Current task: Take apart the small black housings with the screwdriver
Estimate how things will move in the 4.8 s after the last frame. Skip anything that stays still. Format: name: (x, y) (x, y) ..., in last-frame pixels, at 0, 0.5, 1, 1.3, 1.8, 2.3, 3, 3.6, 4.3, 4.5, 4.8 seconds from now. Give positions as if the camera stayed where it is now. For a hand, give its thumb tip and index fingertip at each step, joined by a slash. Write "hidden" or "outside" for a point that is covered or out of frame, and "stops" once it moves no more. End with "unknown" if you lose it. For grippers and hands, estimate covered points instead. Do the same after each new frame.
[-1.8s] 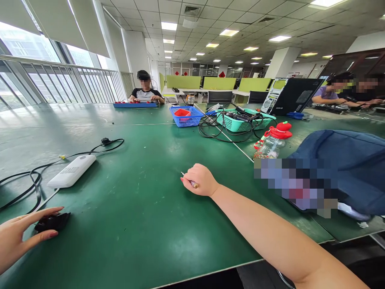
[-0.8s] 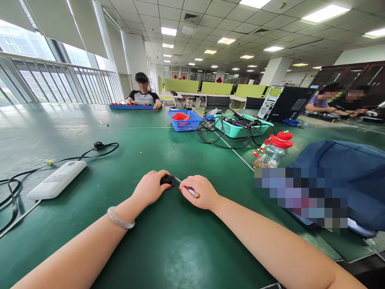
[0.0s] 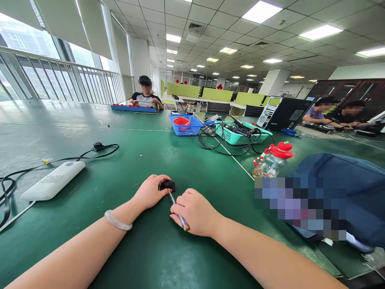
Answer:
small screwdriver: (180, 215) (179, 214) (180, 212) (177, 213) (180, 214) (181, 210) (182, 209) (180, 210) (180, 205) (177, 205) (171, 210)
right hand: (173, 214)/(177, 214) (173, 211)/(177, 213) (172, 211)/(177, 211) (172, 212)/(177, 213) (172, 211)/(178, 211) (173, 209)/(177, 210) (175, 209)/(177, 211) (182, 209)/(174, 208) (176, 206)/(173, 204) (177, 208)/(174, 210) (173, 220)/(169, 217)

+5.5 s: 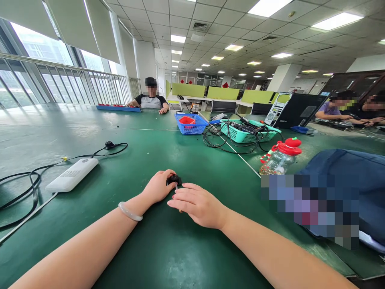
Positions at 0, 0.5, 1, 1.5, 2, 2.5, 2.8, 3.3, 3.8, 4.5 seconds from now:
small screwdriver: (177, 193) (183, 201) (176, 201) (176, 204) (179, 198) (182, 198) (182, 201) (187, 194) (180, 193) (188, 193)
right hand: (183, 204)/(170, 205) (182, 202)/(175, 197) (175, 212)/(168, 210) (177, 207)/(171, 208) (180, 201)/(175, 203) (183, 200)/(176, 203) (184, 201)/(177, 205) (184, 197)/(183, 196) (185, 205)/(179, 210) (192, 194)/(183, 199)

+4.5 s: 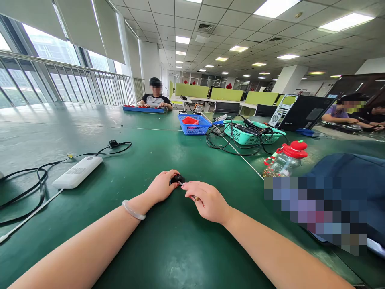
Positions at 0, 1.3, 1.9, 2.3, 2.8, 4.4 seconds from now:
small screwdriver: (190, 193) (192, 191) (193, 187) (201, 175) (200, 176) (195, 170)
right hand: (195, 194)/(185, 198) (191, 191)/(185, 192) (192, 190)/(188, 190) (201, 176)/(199, 175) (200, 172)/(201, 173) (196, 161)/(197, 158)

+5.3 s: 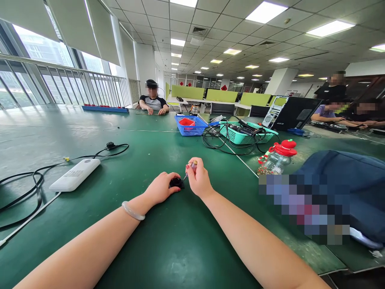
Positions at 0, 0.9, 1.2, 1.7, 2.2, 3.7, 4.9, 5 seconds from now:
small screwdriver: (190, 170) (191, 168) (193, 168) (192, 172) (182, 175) (204, 166) (197, 163) (195, 164)
small black housing: (176, 183) (176, 183) (176, 183) (176, 184) (176, 183) (176, 183) (171, 178) (170, 178)
left hand: (180, 189)/(180, 179) (179, 188)/(180, 178) (179, 189)/(179, 178) (179, 189)/(179, 179) (179, 188)/(178, 181) (167, 177)/(169, 176) (174, 181)/(176, 174) (173, 180)/(175, 174)
right hand: (188, 166)/(188, 164) (191, 163)/(192, 164) (191, 162)/(195, 164) (191, 167)/(192, 167) (179, 172)/(181, 173) (208, 157)/(209, 160) (200, 157)/(201, 160) (199, 158)/(200, 160)

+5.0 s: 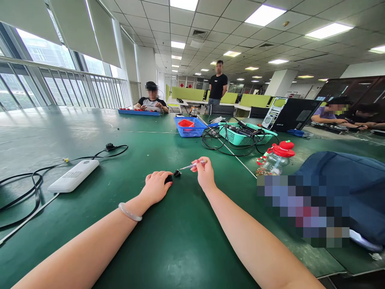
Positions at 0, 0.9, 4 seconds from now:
small screwdriver: (193, 165) (197, 170) (196, 172)
small black housing: (168, 179) (177, 183) hidden
left hand: (171, 181)/(173, 175) (182, 184)/(183, 180) unknown

